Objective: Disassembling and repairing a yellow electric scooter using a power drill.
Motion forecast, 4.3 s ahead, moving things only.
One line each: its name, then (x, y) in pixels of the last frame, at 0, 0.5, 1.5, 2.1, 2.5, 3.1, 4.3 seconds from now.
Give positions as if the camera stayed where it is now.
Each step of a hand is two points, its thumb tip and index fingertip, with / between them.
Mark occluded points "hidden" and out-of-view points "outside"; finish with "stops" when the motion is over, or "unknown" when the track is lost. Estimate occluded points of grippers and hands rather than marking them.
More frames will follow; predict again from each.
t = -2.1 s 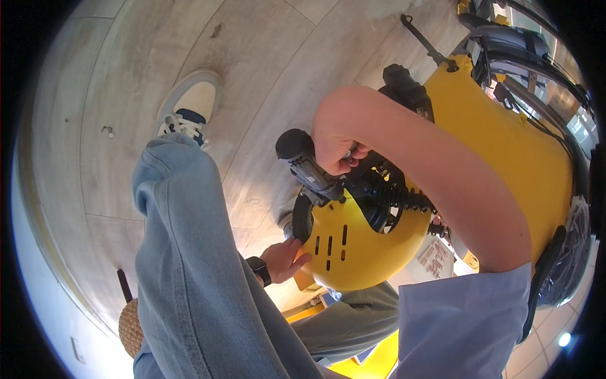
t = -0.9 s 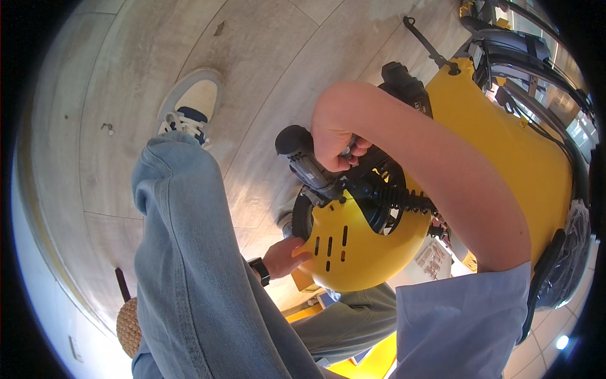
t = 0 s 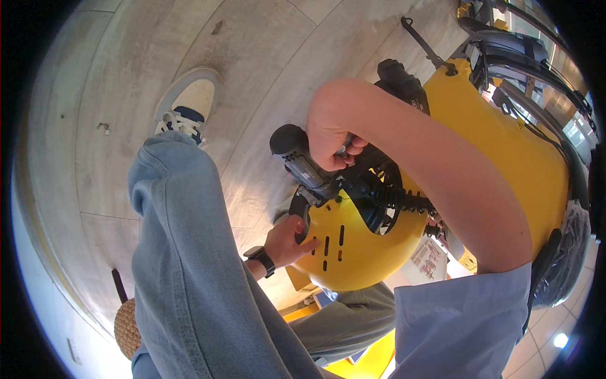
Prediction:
black cordless power drill: (305, 161) (298, 162) (274, 93) (395, 317) (398, 336) (392, 315) (305, 273)
left hand: (316, 245)/(303, 232) (328, 220)/(311, 207) (262, 209)/(273, 215) (169, 219)/(179, 218) unknown
right hand: (352, 163)/(353, 159) (345, 163)/(346, 159) (286, 139)/(300, 126) (374, 336)/(372, 314) (389, 351)/(381, 336) (391, 317)/(390, 307) (307, 269)/(304, 265)

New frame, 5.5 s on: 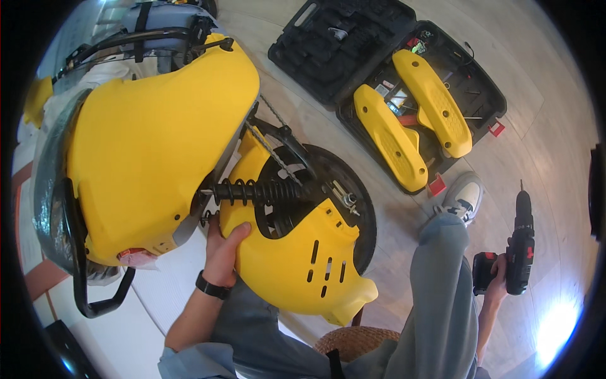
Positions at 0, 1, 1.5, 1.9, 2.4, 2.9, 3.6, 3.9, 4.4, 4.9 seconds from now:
black cordless power drill: (516, 254) (301, 84) (303, 90) (303, 86) (304, 86) (305, 85) stops
left hand: (247, 226)/(234, 210) (264, 238)/(245, 215) (266, 237)/(254, 217) (269, 237)/(258, 218) (269, 237)/(259, 218) (267, 235)/(256, 218) (267, 235)/(256, 218) (267, 237)/(255, 218) (265, 236)/(250, 216) (265, 238)/(248, 216)
right hand: (503, 255)/(511, 240) (301, 106)/(309, 115) (308, 106)/(313, 117) (310, 99)/(320, 108) (309, 101)/(320, 109) (309, 101)/(322, 110) (311, 102)/(320, 110) (313, 102)/(320, 111) stops

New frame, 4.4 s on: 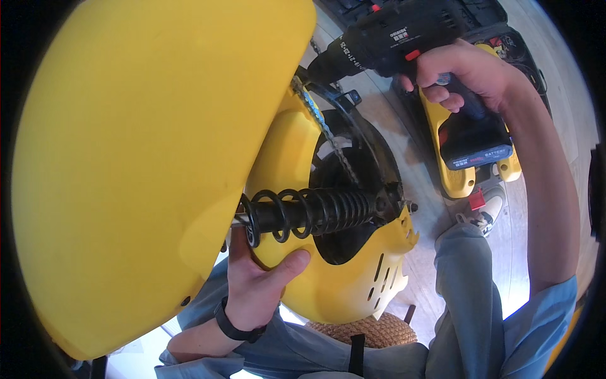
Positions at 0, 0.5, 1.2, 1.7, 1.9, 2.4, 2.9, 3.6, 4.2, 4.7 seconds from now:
black cordless power drill: (412, 45) (413, 44) (436, 56) (446, 77) (437, 70) (428, 66) (467, 93) outside (153, 339) (209, 194)
left hand: (307, 257)/(276, 216) (306, 260)/(272, 216) (306, 256)/(269, 213) (305, 256)/(268, 206) (303, 253)/(265, 202) (299, 253)/(264, 204) (293, 231)/(267, 189) outside (157, 346)/(150, 330) (215, 209)/(219, 197)
right hand: (422, 78)/(412, 91) (425, 81)/(411, 90) (437, 93)/(419, 92) (443, 104)/(426, 107) (431, 102)/(416, 108) (424, 107)/(407, 103) (454, 127)/(446, 127) unknown

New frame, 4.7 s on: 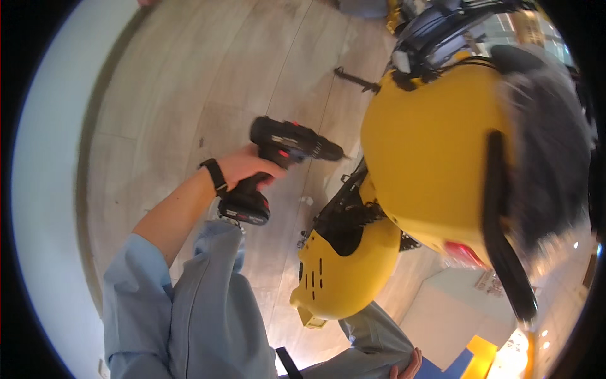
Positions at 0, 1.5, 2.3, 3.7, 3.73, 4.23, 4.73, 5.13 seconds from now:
black cordless power drill: (279, 152) (322, 164) (325, 163) (325, 155) stops
left hand: (281, 173)/(286, 166) (326, 187)/(327, 184) (329, 186)/(324, 185) (326, 177)/(320, 177) stops
right hand: (394, 365)/(417, 350) (408, 362)/(420, 349) stops

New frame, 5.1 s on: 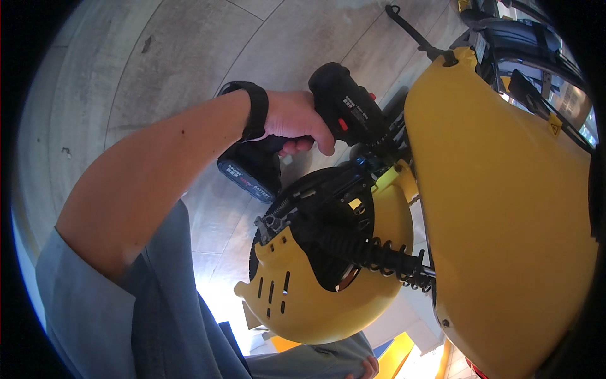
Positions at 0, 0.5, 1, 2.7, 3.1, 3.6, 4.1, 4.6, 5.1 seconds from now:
black cordless power drill: (336, 114) (334, 114) (331, 116) (311, 109) (250, 84) (30, 244) hidden hidden outside
yellow slotted rear fender: (335, 309) (335, 309) (335, 309) (335, 309) (335, 309) (335, 309) (335, 309) (335, 309) (311, 251)
small dark screw: hidden hidden hidden hidden (357, 133) (271, 256) (274, 330) (339, 307) hidden
left hand: (332, 154)/(323, 149) (329, 155)/(319, 148) (328, 158)/(319, 152) (309, 154)/(316, 147) (241, 133)/(249, 120) (69, 294)/(68, 247) (104, 361)/(102, 346) outside outside

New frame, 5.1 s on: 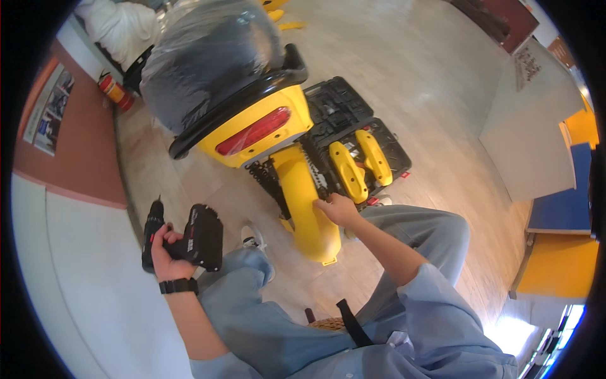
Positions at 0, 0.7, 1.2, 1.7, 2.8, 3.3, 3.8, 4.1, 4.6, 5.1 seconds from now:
black cordless power drill: (178, 244) (187, 228) (189, 217) (197, 209) (173, 210) (116, 232) hidden hidden hidden hidden
yellow slotted rear fender: (308, 210) (309, 219) (325, 247) (373, 255) (427, 146) (408, 170) (423, 184) (421, 171) stops
left hand: (163, 226)/(163, 226) (175, 209)/(177, 211) (175, 206)/(174, 214) (183, 201)/(183, 206) (151, 213)/(161, 204) (120, 233)/(128, 228) unknown
right hand: (314, 202)/(327, 204) (312, 236)/(327, 220) (327, 284)/(327, 262) (377, 301)/(374, 271) (432, 172)/(438, 156) (422, 209)/(423, 196) (422, 197)/(420, 194) (319, 153)/(318, 152) (259, 133)/(258, 132) (265, 137)/(265, 141)

